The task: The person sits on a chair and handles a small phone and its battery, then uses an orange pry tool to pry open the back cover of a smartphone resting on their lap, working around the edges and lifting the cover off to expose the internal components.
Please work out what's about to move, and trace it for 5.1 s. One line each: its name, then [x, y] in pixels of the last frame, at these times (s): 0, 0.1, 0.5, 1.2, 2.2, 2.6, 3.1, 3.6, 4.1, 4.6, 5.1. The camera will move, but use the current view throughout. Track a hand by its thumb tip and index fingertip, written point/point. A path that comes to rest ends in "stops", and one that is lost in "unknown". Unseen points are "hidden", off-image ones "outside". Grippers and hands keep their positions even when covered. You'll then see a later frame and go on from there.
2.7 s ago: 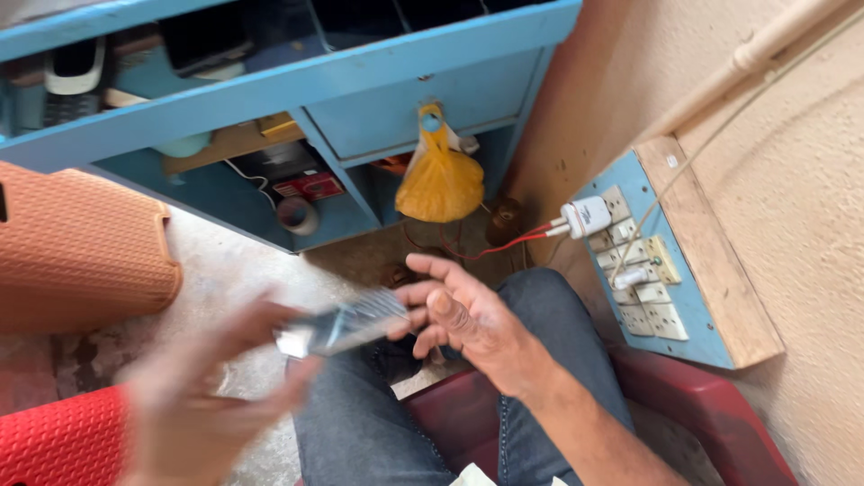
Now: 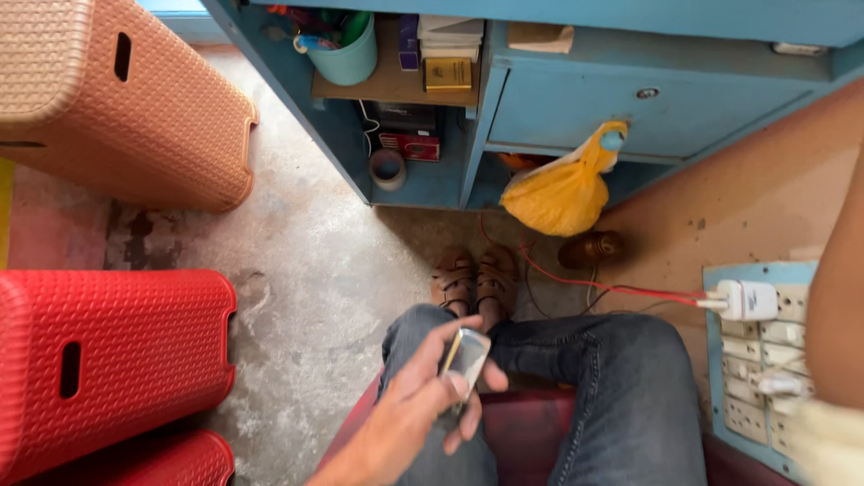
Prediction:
small black phone: [463, 367] [467, 367] [529, 387] [525, 332] [530, 332] [532, 337] [524, 331] [521, 323] [518, 323] [513, 325] [522, 334]
small white-labelled phone battery: hidden hidden hidden [535, 347] [537, 339] [535, 340] [524, 331] [526, 333] [524, 337] [518, 344] hidden
small screwdriver with silver cap: hidden [771, 51] [588, 368] [570, 350] [567, 362] [560, 373] [554, 362] [552, 358] [552, 361] [530, 379] [547, 350]
left hand: [462, 377]/[478, 327] [472, 371]/[491, 335] [537, 417]/[531, 401] [538, 319]/[545, 306] [516, 304]/[536, 281] [513, 304]/[533, 282] [500, 296]/[520, 272] [505, 289]/[523, 264] [504, 299]/[517, 263] [499, 294]/[518, 267] [520, 318]/[536, 274]

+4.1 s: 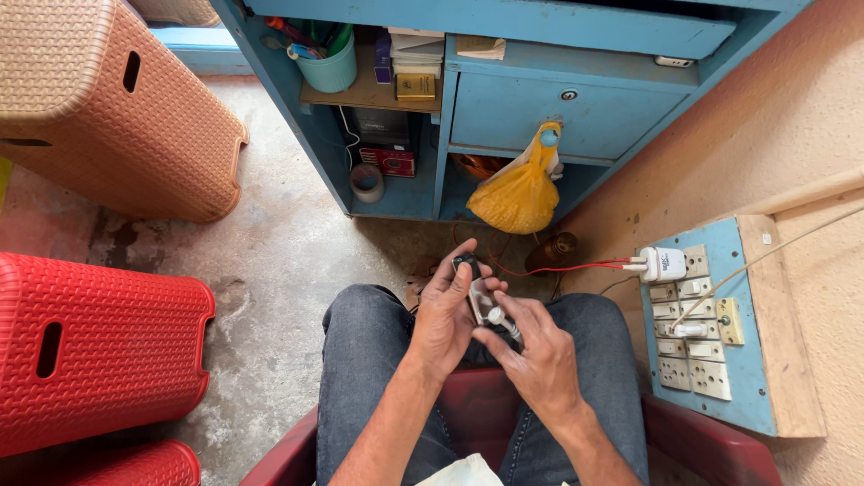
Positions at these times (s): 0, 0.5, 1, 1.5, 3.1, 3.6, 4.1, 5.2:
small black phone: [475, 290] [471, 294] [478, 298] [478, 290] [457, 271] [453, 268] [458, 273] [478, 250]
small white-labelled phone battery: [481, 302] [475, 311] hidden hidden [456, 284] [453, 278] [458, 283] [478, 262]
small screwdriver with silver cap: [505, 323] [486, 342] [500, 310] [501, 322] hidden hidden outside outside
left hand: [462, 267]/[474, 242] [457, 264]/[475, 246] [475, 281]/[490, 249] [474, 274]/[486, 251] [468, 237]/[478, 229] [446, 225]/[478, 225] [448, 232]/[484, 238] [462, 205]/[502, 213]
right hand: [479, 333]/[499, 292] [488, 346]/[478, 289] [487, 345]/[488, 282] [496, 336]/[491, 291] outside unknown

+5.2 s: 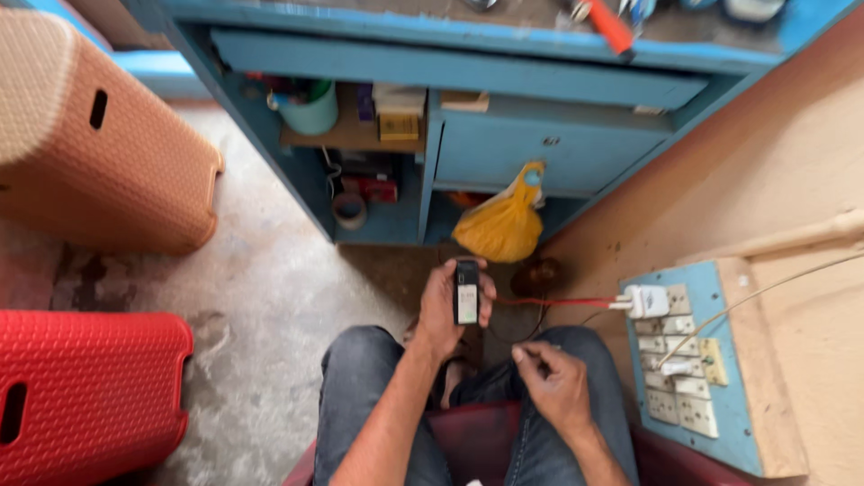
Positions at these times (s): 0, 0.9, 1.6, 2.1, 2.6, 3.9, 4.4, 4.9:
small white-labelled phone battery: [467, 304] [461, 301] [462, 288] [459, 298] [460, 298] [527, 262] [542, 271] [533, 277]
left hand: [450, 247]/[489, 253] [450, 254]/[474, 243] [442, 251]/[468, 236] [447, 258]/[473, 248] [449, 261]/[472, 252] [443, 260]/[477, 249] [452, 265]/[477, 265] [450, 264]/[477, 268]
right hand: [516, 349]/[518, 345] [469, 330]/[467, 314] [474, 324]/[460, 300] [465, 324]/[462, 295] [462, 331]/[460, 298] [547, 259]/[535, 250] [554, 272]/[545, 258] [546, 284]/[537, 268]

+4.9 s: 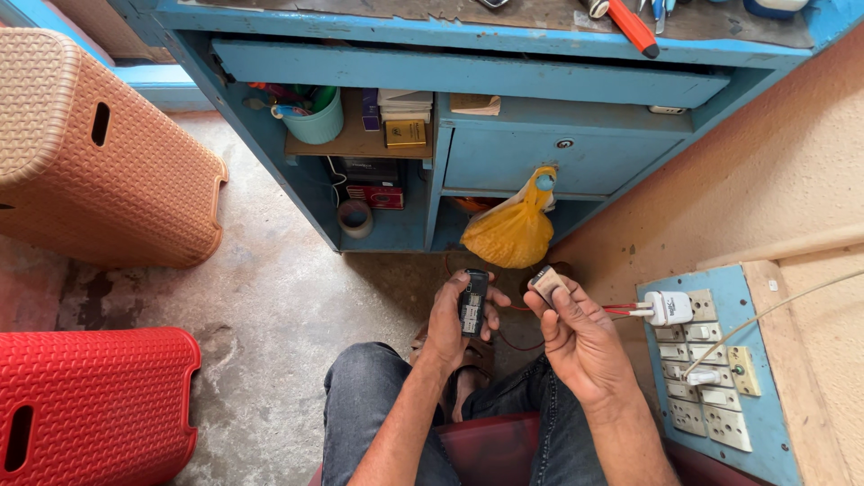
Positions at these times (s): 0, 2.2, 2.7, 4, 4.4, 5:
small black phone: [473, 302] hidden hidden hidden hidden [409, 0]
small white-labelled phone battery: [548, 285] [552, 290] [522, 283] hidden hidden hidden
left hand: [461, 273]/[489, 276] outside [527, 292]/[534, 280] unknown
right hand: [563, 292]/[552, 275] [563, 300]/[558, 291] [535, 321]/[524, 301] [553, 353]/[551, 337] stops

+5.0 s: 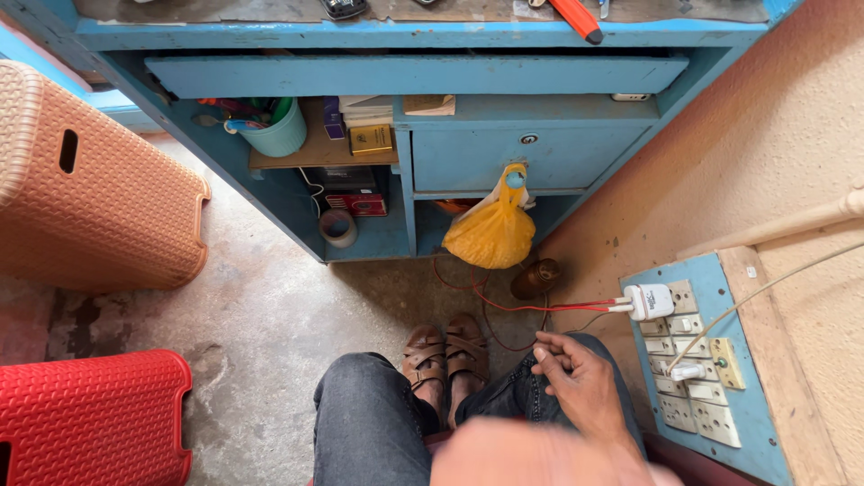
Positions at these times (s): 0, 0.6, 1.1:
left hand: [614, 480]/[634, 415] [492, 306]/[499, 303] [505, 311]/[508, 319]
right hand: [541, 356]/[542, 335] [523, 349]/[525, 313] [526, 340]/[530, 323]

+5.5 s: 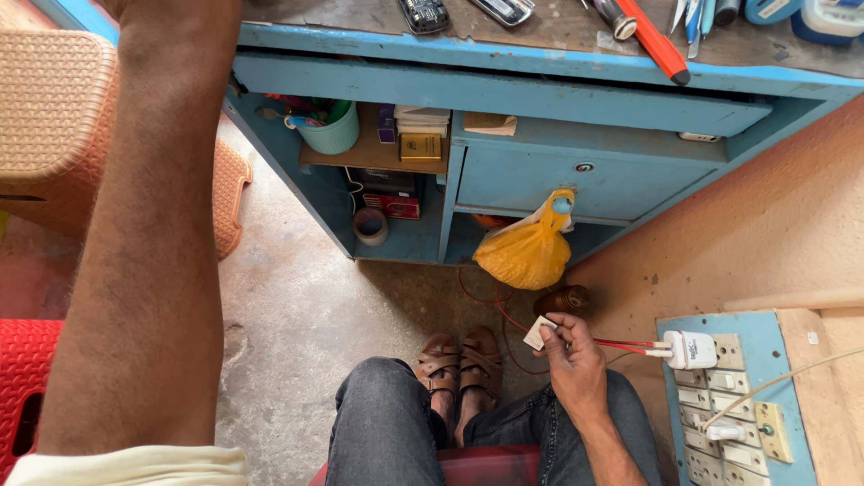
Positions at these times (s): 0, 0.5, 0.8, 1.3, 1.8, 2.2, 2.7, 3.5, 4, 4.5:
small black phone: [424, 12] [424, 12] [432, 55] [447, 137] [484, 320] [487, 313] [493, 314] [511, 321] [508, 322] [489, 316]
small white-labelled phone battery: [540, 333] [539, 333] [538, 333] [537, 330] [541, 328] [548, 325] [569, 327] [556, 334] stops
right hand: [542, 325]/[544, 311] [542, 325]/[544, 312] [542, 324]/[542, 312] [541, 321]/[542, 309] [545, 322]/[548, 311] [553, 323]/[555, 300] [580, 324]/[575, 303] [569, 346]/[563, 327] [565, 347]/[560, 329] [566, 350]/[564, 334]

